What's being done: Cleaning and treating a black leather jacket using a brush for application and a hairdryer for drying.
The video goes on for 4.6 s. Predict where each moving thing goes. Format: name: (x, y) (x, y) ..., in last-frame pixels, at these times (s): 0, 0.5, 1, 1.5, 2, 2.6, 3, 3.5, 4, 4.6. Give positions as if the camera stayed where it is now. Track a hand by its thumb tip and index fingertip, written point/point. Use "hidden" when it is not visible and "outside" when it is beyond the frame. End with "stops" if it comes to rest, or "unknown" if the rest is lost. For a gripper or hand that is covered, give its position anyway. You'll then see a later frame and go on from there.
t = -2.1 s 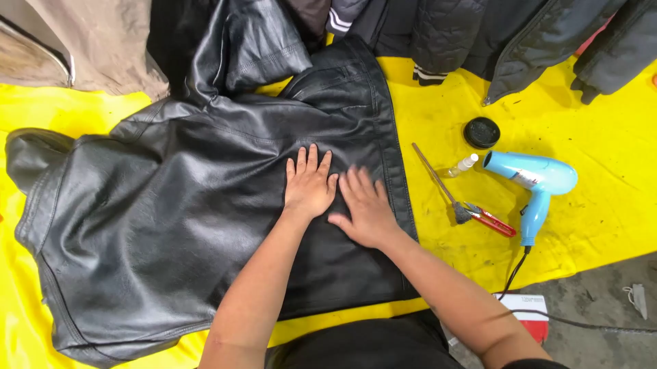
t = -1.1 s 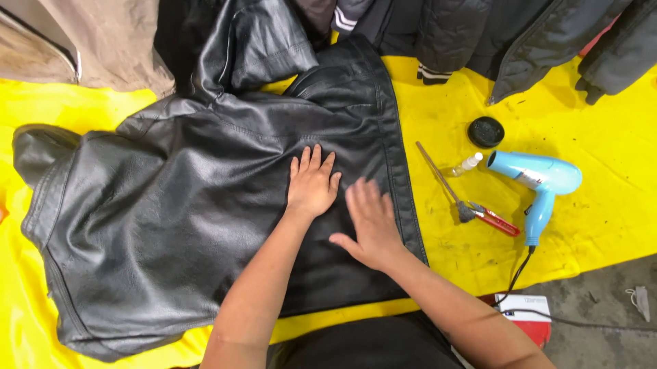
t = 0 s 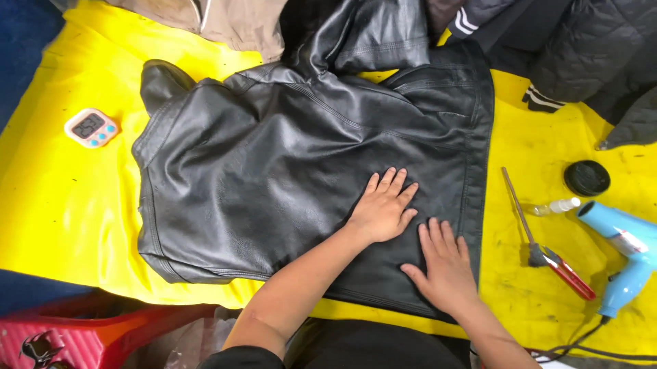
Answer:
long-handled brush: (521, 217) (521, 217) (521, 217) (521, 217) (521, 217) (521, 217) (521, 217) (521, 217) (521, 217) (500, 213)
left hand: (416, 210)/(415, 185) (406, 282)/(415, 242) (418, 287)/(418, 248) (414, 289)/(419, 250) (414, 289)/(418, 250) (422, 308)/(423, 252) (423, 336)/(429, 274) (419, 308)/(414, 251) (425, 304)/(424, 254) (418, 302)/(423, 261)
right hand: (403, 264)/(421, 226) (420, 267)/(439, 228) (409, 281)/(426, 239) (415, 270)/(432, 231) (429, 266)/(454, 227) (427, 262)/(429, 234) (425, 263)/(427, 238) (423, 264)/(427, 241) (433, 264)/(438, 238) (496, 232)/(509, 217)

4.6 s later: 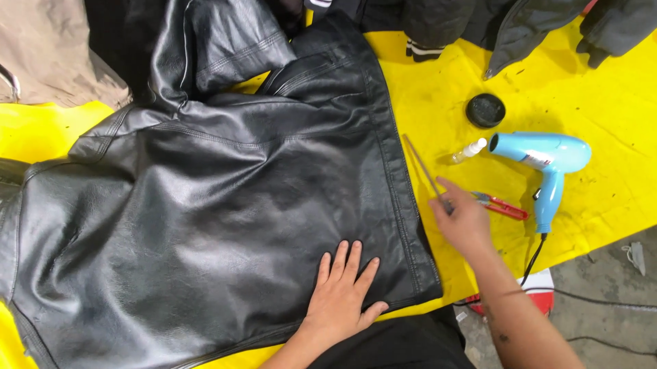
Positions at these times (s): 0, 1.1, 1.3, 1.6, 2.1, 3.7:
black leather jacket: (210, 215) (240, 220) (223, 223) (217, 223) (222, 218) (169, 269)
long-handled brush: (429, 177) (383, 192) (425, 197) (416, 195) (292, 136) (401, 115)
left hand: (386, 305)/(377, 260) (39, 315)/outside (45, 327)/outside (75, 347)/(2, 364) outside outside
right hand: (432, 201)/(438, 180) (378, 219)/(376, 210) (414, 233)/(423, 211) (410, 228)/(415, 204) (298, 159)/(303, 166) (417, 183)/(412, 177)

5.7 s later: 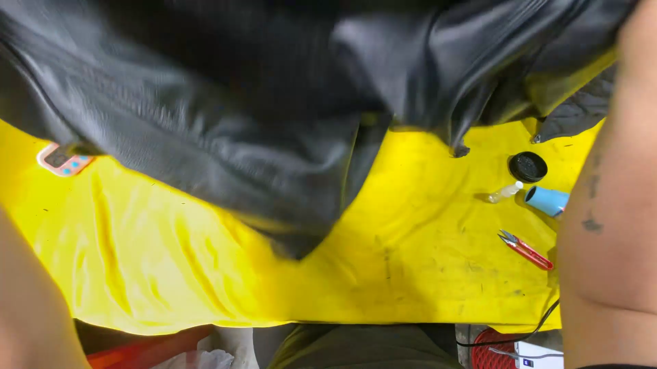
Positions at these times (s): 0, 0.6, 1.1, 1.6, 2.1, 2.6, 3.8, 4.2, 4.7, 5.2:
black leather jacket: hidden hidden (313, 153) (332, 148) (332, 148) (337, 147) (333, 155) (326, 153) (322, 155) (338, 152)
small clear spray bottle: (505, 192) (505, 192) (505, 192) (536, 245) (583, 229) (534, 218) (562, 226) stops

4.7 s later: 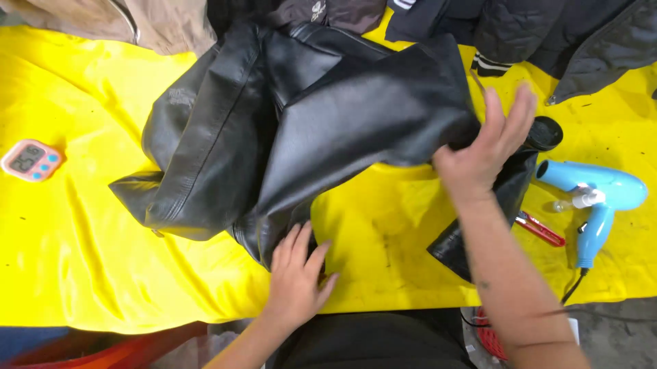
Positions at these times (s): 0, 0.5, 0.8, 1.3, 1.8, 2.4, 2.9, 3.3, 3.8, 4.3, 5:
black leather jacket: (303, 144) (316, 144) (328, 209) (320, 199) (314, 198) (326, 187) (343, 137) (340, 159) (335, 166) (335, 170) (367, 208)
left hand: (335, 271)/(328, 240) (197, 294)/(207, 249) (158, 361)/(200, 321) (265, 195)/(247, 166) (225, 126)/(213, 117) (199, 72)/(170, 63) (144, 11)/outside (326, 187)/(324, 152) (318, 304)/(318, 240) (270, 301)/(288, 279) (252, 348)/(268, 313)
right hand: (431, 130)/(483, 98) (527, 140)/(527, 126) (556, 280)/(505, 239) (354, 259)/(355, 216) (429, 155)/(439, 137) (451, 73)/(472, 69) outside (369, 190)/(376, 144) (389, 296)/(388, 232) (401, 308)/(414, 261) (531, 321)/(535, 282)

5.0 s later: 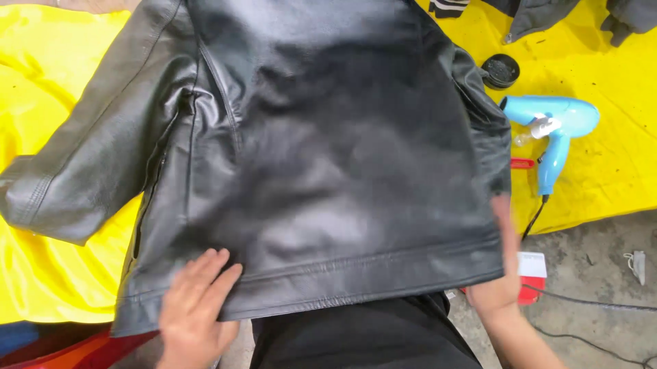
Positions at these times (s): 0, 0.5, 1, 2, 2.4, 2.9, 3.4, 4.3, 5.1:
black leather jacket: (328, 154) (301, 123) (326, 167) (309, 155) (309, 155) (310, 145) (303, 128) (319, 139) (319, 139)
red thread snips: (520, 163) (520, 163) (520, 163) (520, 163) (520, 163) (520, 163) (520, 163) (520, 163) (506, 165)
left hand: (221, 307)/(234, 269) (114, 244)/(132, 172) (212, 292)/(218, 252) (235, 270)/(202, 246) (276, 137)/(249, 109) (196, 67)/(167, 60) (179, 25)/(171, 20) (302, 97)/(276, 72) (301, 95)/(274, 74)
right hand: (495, 239)/(497, 204) (494, 155)/(480, 120) (495, 264)/(489, 228) (363, 230)/(369, 182) (349, 153)/(369, 118) (371, 150)/(395, 119) (375, 152)/(400, 122) (425, 152)/(434, 129) (506, 170)/(505, 154)

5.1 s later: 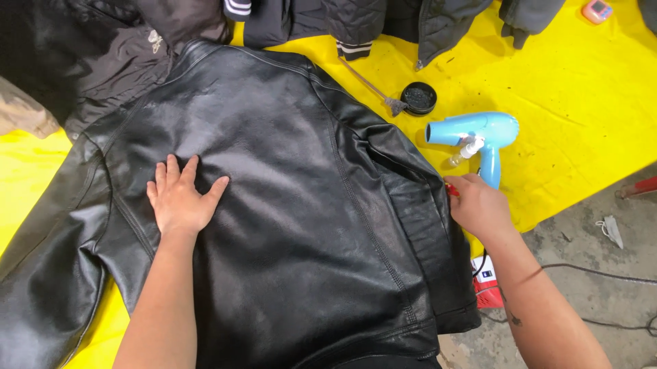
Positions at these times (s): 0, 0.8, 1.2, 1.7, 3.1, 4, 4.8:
long-handled brush: (372, 87) (368, 86) (373, 108) (431, 63) (421, 77) (322, 147) (310, 156)
left hand: (225, 177)/(194, 159) (221, 177)/(193, 160) (219, 176)/(193, 160) (218, 176)/(192, 160) (217, 175)/(190, 157) (219, 181)/(199, 163) (149, 239)/(175, 220)
right hand: (452, 197)/(447, 180) (373, 105)/(375, 95) (380, 104)/(387, 108) (422, 77)/(427, 85) (409, 88)/(420, 83) (291, 175)/(292, 170) (280, 179)/(292, 171)

